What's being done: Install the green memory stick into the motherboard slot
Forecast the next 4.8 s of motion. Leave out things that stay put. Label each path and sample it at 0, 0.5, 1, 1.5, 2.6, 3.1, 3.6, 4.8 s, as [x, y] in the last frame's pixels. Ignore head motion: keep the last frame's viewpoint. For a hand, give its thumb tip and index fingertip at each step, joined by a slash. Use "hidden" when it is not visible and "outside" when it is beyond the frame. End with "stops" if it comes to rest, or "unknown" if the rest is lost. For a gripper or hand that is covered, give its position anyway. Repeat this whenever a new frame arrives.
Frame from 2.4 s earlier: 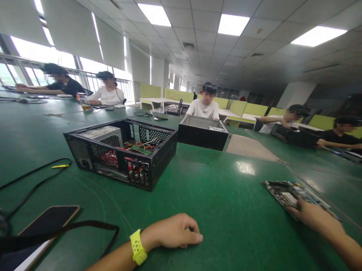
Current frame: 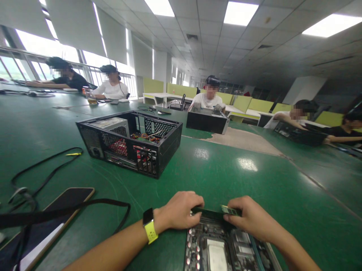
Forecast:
small green circuit card: [230, 211] [229, 212] [229, 211] [228, 212] [214, 229] stops
left hand: [199, 216]/[200, 212] [201, 215]/[200, 212] [207, 212]/[201, 212] [204, 215]/[201, 213] [210, 210]/[208, 214] stops
right hand: [228, 217]/[231, 223] [229, 219]/[230, 222] [228, 218]/[228, 222] [231, 219]/[229, 221] [216, 221]/[207, 215] [216, 221]/[207, 215] [216, 222]/[209, 217] [215, 222]/[209, 217]

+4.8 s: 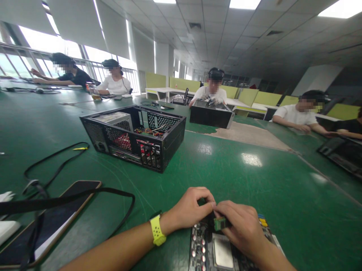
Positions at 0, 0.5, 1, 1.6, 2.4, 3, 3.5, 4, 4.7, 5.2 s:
motherboard: [232, 245] [232, 245] [232, 245] [232, 245] [232, 245] [232, 245] [286, 208] [319, 185] [334, 192] outside
open black computer case: [135, 137] [135, 137] [135, 137] [135, 137] [135, 137] [135, 137] [135, 137] [135, 137] [134, 133] [192, 181]
long green memory stick: hidden hidden hidden [218, 210] [219, 212] [299, 169] [299, 169] [299, 169] [299, 169] hidden
small green circuit card: [220, 223] [222, 223] [221, 223] [240, 206] [245, 204] [247, 206] [248, 207] hidden hidden [256, 137]
left hand: [214, 205]/[214, 210] [214, 203]/[214, 209] [215, 206]/[214, 211] [205, 213]/[213, 204] [205, 216]/[211, 207] [201, 179]/[190, 188] [201, 182]/[191, 190] [201, 184]/[192, 192] [167, 141]/[161, 144] [304, 246]/[267, 221]
right hand: [220, 216]/[214, 212] [222, 215]/[214, 208] [221, 216]/[215, 212] [242, 213]/[245, 217] [243, 213]/[244, 215] unknown

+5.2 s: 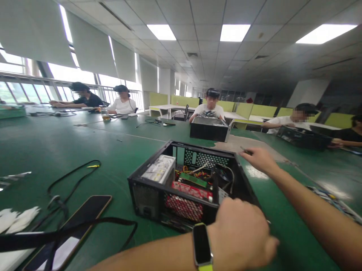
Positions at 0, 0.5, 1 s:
open black computer case: [192, 192] [216, 207] [216, 207]
left hand: [280, 243]/[254, 225] [218, 181]/[213, 176] [205, 189]/[209, 188]
right hand: [241, 156]/[243, 159] [222, 199]/[220, 193] [223, 193]/[219, 189]

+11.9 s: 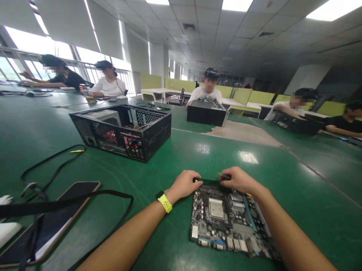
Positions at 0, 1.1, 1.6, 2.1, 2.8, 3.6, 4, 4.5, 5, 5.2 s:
small green circuit card: [225, 176] [223, 178] [223, 178] [222, 180] [223, 180] [223, 180] [224, 179] [225, 177] [242, 177] [240, 174]
right hand: [224, 184]/[223, 185] [222, 185]/[223, 186] [222, 185]/[224, 185] [221, 186]/[224, 186] [222, 189]/[222, 186] [220, 187]/[222, 185] [219, 186]/[223, 185] [218, 182]/[224, 184] [239, 185]/[241, 185] [243, 180]/[239, 179]

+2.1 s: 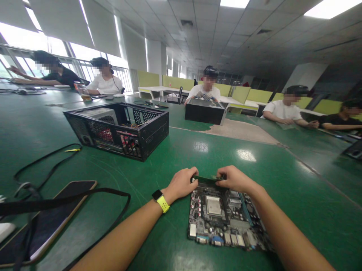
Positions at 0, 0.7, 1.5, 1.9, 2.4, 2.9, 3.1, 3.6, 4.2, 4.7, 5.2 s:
motherboard: [226, 215] [226, 215] [226, 215] [226, 215] [226, 215] [226, 215] [226, 215] [230, 210] [241, 197] [272, 183] [297, 171]
long green memory stick: [207, 181] [207, 181] [207, 181] [208, 182] [209, 183] [212, 183] [212, 183] [281, 159] stops
small green circuit card: [219, 177] [220, 178] [221, 177] [221, 177] [222, 175] [239, 174] [238, 172] [188, 228] [203, 209] hidden hidden
left hand: [196, 181]/[197, 178] [196, 182]/[199, 178] [197, 182]/[199, 178] [197, 182]/[199, 179] [197, 182]/[198, 180] [197, 182]/[199, 179] [196, 183]/[199, 179] [197, 172]/[197, 167] [194, 166]/[194, 167] [183, 154]/[182, 145] [145, 130]/[141, 131]
right hand: [218, 184]/[222, 183] [219, 186]/[220, 183] [218, 184]/[220, 182] [217, 184]/[221, 183] [216, 179]/[222, 181] [236, 182]/[238, 182] [241, 177]/[236, 176] [192, 226]/[197, 216] [211, 210]/[211, 206] unknown

